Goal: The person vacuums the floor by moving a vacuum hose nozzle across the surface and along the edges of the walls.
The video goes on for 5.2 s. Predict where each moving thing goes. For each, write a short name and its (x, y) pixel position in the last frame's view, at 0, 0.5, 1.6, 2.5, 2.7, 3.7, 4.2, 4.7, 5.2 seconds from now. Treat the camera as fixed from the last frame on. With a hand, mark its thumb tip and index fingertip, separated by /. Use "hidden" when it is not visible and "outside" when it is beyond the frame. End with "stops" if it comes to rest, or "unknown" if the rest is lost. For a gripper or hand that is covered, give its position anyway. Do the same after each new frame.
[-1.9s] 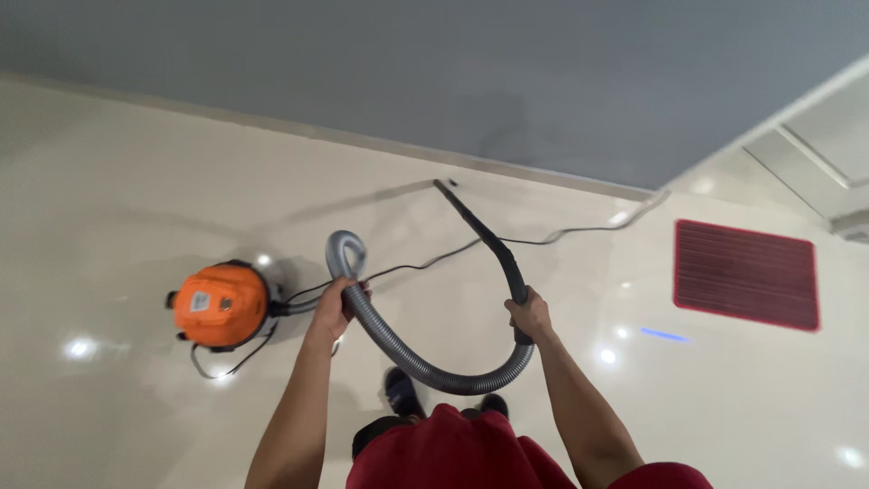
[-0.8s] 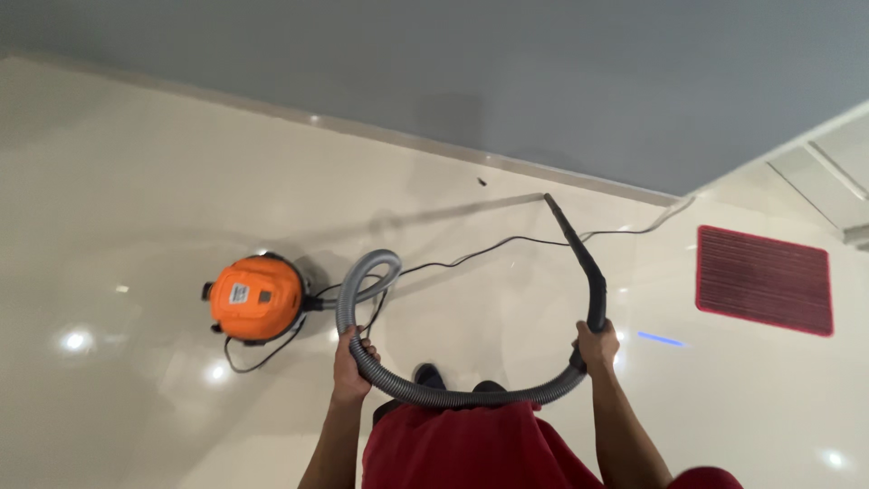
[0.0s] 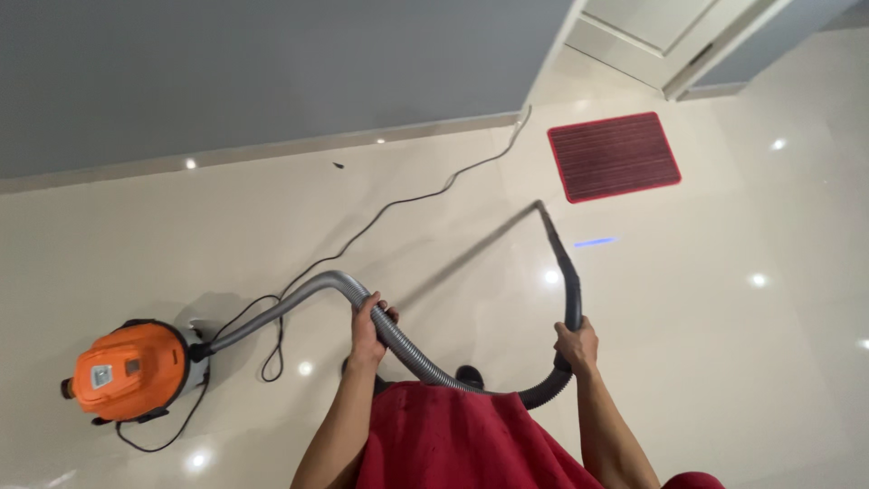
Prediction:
black vacuum nozzle wand: (565, 262) (618, 270) (573, 207) (577, 211) (559, 232) (413, 229) (326, 195) (260, 184) (237, 179)
gray ribbed vacuum hose: (387, 330) (446, 332) (434, 268) (420, 267) (414, 298) (241, 342) (143, 318) (82, 272) (23, 352)
orange canister vacuum cleaner: (133, 371) (133, 371) (133, 371) (133, 371) (133, 371) (133, 371) (133, 371) (175, 293) (171, 315)
left hand: (377, 295)/(370, 297) (439, 306)/(432, 312) (431, 245)/(430, 253) (415, 242)/(414, 249) (407, 269)/(409, 274) (153, 280)/(186, 282) (17, 259)/(50, 261) outside outside
right hand: (560, 325)/(570, 322) (622, 336)/(629, 335) (583, 264)/(591, 262) (578, 270)/(586, 268) (577, 299)/(583, 296) (473, 320)/(476, 311) (390, 288)/(396, 276) (332, 258)/(337, 249) (304, 247)/(310, 237)

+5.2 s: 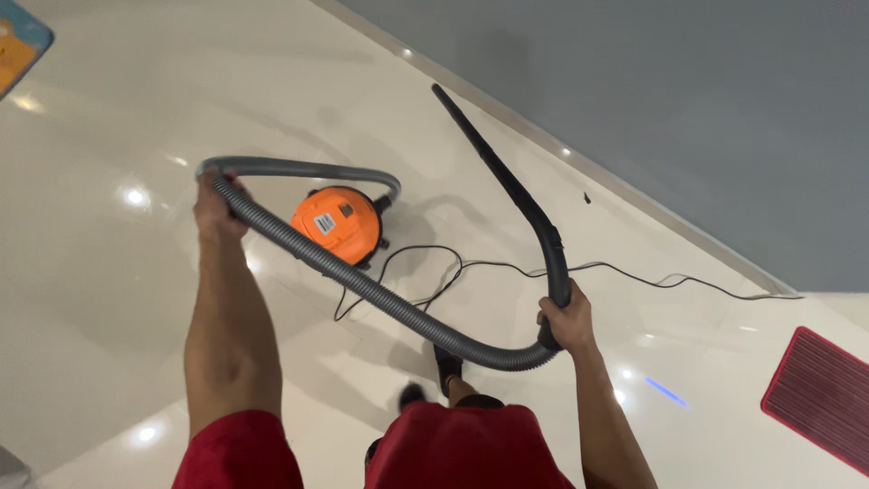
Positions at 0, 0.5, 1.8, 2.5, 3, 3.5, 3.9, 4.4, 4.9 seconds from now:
black vacuum nozzle wand: (523, 200) (485, 213) (708, 448) outside outside outside outside outside outside
gray ribbed vacuum hose: (269, 225) (242, 326) outside outside outside (689, 443) (734, 439) (774, 443) (819, 465)
orange canister vacuum cleaner: (335, 227) (302, 232) (310, 296) (379, 334) (430, 384) (467, 413) (547, 401) stops
left hand: (204, 170)/(222, 171) (183, 284)/(193, 288) outside outside outside/(628, 486) (652, 431)/(647, 412) (690, 426)/(682, 409) (738, 416)/(732, 397) (794, 431)/(798, 413)
right hand: (543, 300)/(550, 291) (517, 306)/(521, 298) outside outside outside outside outside outside outside

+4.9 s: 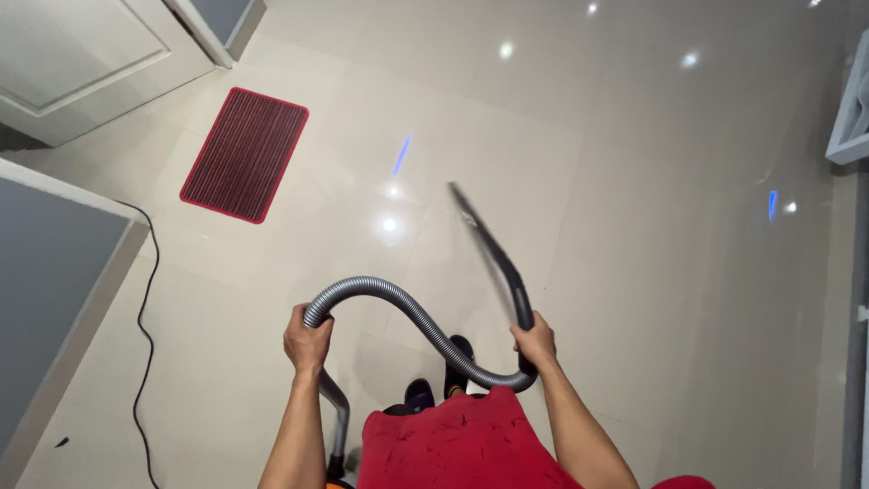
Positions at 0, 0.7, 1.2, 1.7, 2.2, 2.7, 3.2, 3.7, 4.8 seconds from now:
black vacuum nozzle wand: (498, 255) (515, 233) (598, 191) (552, 165) (557, 151) (604, 141) (543, 148) (564, 104) (536, 103)
gray ribbed vacuum hose: (364, 285) (440, 272) (458, 253) (445, 227) (440, 224) (465, 235) (483, 255) (502, 249) (494, 246)
left hand: (329, 318)/(314, 308) (408, 298)/(389, 289) (424, 287)/(406, 289) (412, 258)/(395, 260) (406, 257)/(391, 263) (431, 277)/(414, 280) (463, 289)/(446, 293) (501, 289)/(486, 300) (493, 274)/(479, 293)
right hand: (514, 328)/(520, 321) (556, 301)/(558, 292) (594, 244)/(598, 240) (571, 223)/(576, 220) (569, 206)/(572, 205) (601, 193)/(606, 193) (597, 179)/(593, 176) (601, 141)/(599, 137) (584, 132)/(579, 129)

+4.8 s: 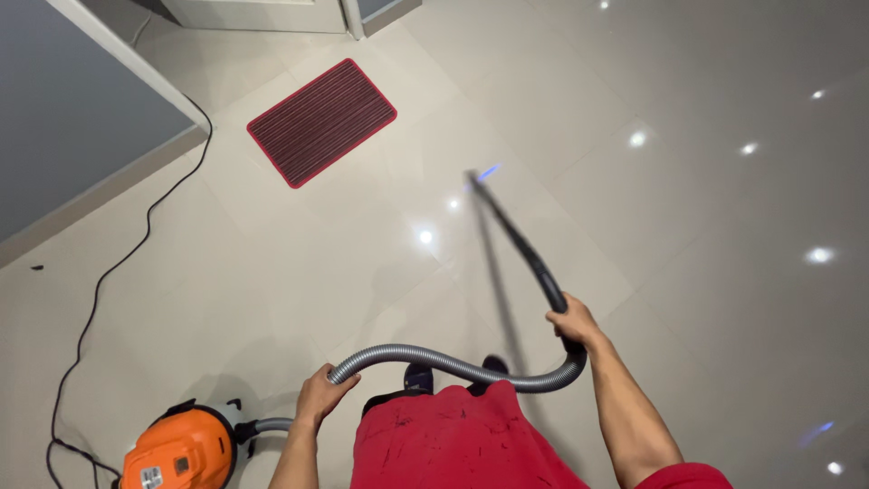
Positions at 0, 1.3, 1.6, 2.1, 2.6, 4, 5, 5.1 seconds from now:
black vacuum nozzle wand: (528, 253) (502, 239) (567, 187) (497, 219) (534, 194) (364, 260) (349, 285) (381, 264)
gray ribbed vacuum hose: (387, 352) (438, 380) (445, 375) (445, 397) (383, 400) (298, 452) (303, 475) (305, 468)
left hand: (358, 377)/(338, 383) (426, 417)/(407, 421) (436, 422)/(418, 431) (437, 433)/(423, 439) (364, 454)/(344, 447) outside outside outside
right hand: (549, 314)/(551, 306) (556, 280)/(554, 269) (584, 239)/(590, 237) (550, 263)/(548, 255) (540, 242)/(545, 239) (398, 306)/(405, 287) (391, 332)/(397, 312) (416, 316)/(425, 303)

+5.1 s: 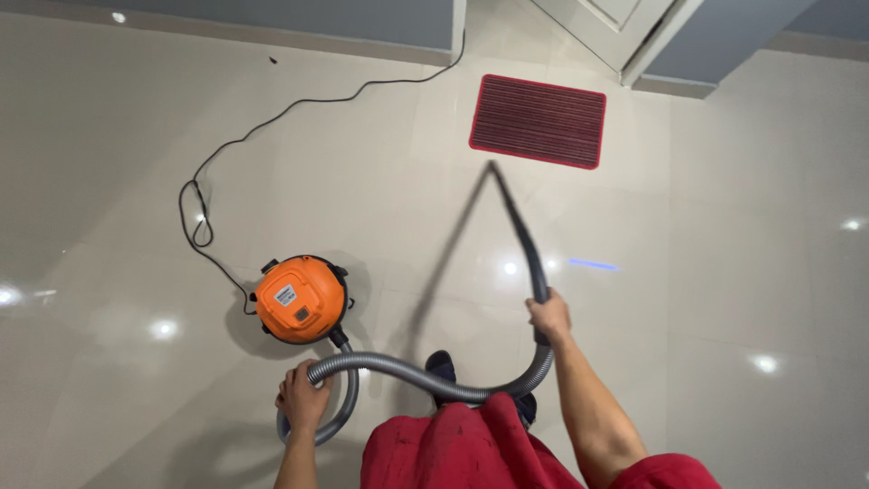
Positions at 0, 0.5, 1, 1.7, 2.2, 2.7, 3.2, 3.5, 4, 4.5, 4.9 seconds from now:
black vacuum nozzle wand: (524, 238) (494, 255) (494, 271) (474, 339) (589, 352) (496, 378) (570, 393) (539, 401) (698, 391) (663, 371) (763, 374)
gray ribbed vacuum hose: (356, 359) (366, 376) (383, 410) (394, 419) (398, 423) (406, 424) (429, 449) (449, 474) (526, 451) (568, 418) (576, 385)
left hand: (331, 374)/(314, 362) (350, 392)/(334, 378) (365, 422)/(348, 407) (377, 431)/(367, 411) (370, 441)/(361, 419) (383, 430)/(378, 409) (409, 464)/(397, 443) outside/(431, 465) (512, 470)/(505, 447) (559, 429)/(555, 406) (563, 402)/(556, 378)
right hand: (527, 299)/(537, 293) (503, 310)/(511, 301) (508, 331)/(516, 321) (517, 399)/(519, 379) (571, 411)/(581, 405) (537, 455)/(539, 439) (564, 467)/(572, 457) outside/(583, 469) (689, 454)/(693, 446) (699, 452)/(698, 440) (745, 434)/(748, 430)

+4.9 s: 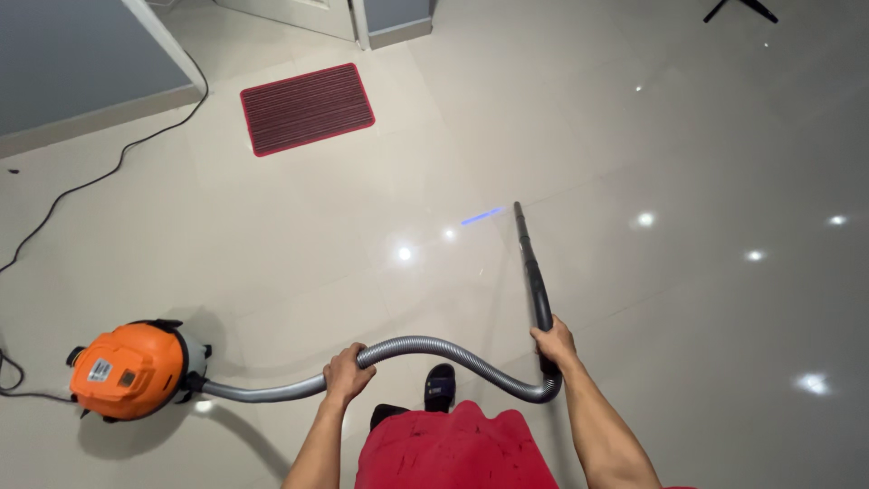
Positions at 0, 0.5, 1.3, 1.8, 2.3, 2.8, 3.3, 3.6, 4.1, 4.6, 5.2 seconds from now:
black vacuum nozzle wand: (534, 274) (452, 282) (439, 279) (508, 236) (424, 251) (487, 195) (467, 171) (485, 165) (471, 132) (446, 126) (463, 105)
gray ribbed vacuum hose: (384, 349) (387, 351) (407, 362) (410, 350) (399, 333) (389, 287) (384, 268) (388, 256) (392, 245) (392, 241) (394, 227)
left hand: (373, 370)/(365, 350) (377, 369)/(367, 351) (402, 381)/(390, 367) (407, 371)/(391, 357) (398, 350)/(384, 336) (386, 304)/(372, 292) (380, 285)/(365, 274) (386, 272)/(371, 262) (382, 264)/(368, 254) (391, 257)/(377, 250) (393, 245)/(380, 240)
right hand: (534, 332)/(539, 327) (496, 337)/(498, 327) (496, 326)/(494, 315) (520, 284)/(526, 277) (474, 288)/(473, 277) (492, 235)/(497, 230) (490, 215)/(494, 210) (488, 202)/(495, 197) (490, 173)/(494, 169) (473, 166)/(475, 161) (472, 143)/(480, 138)

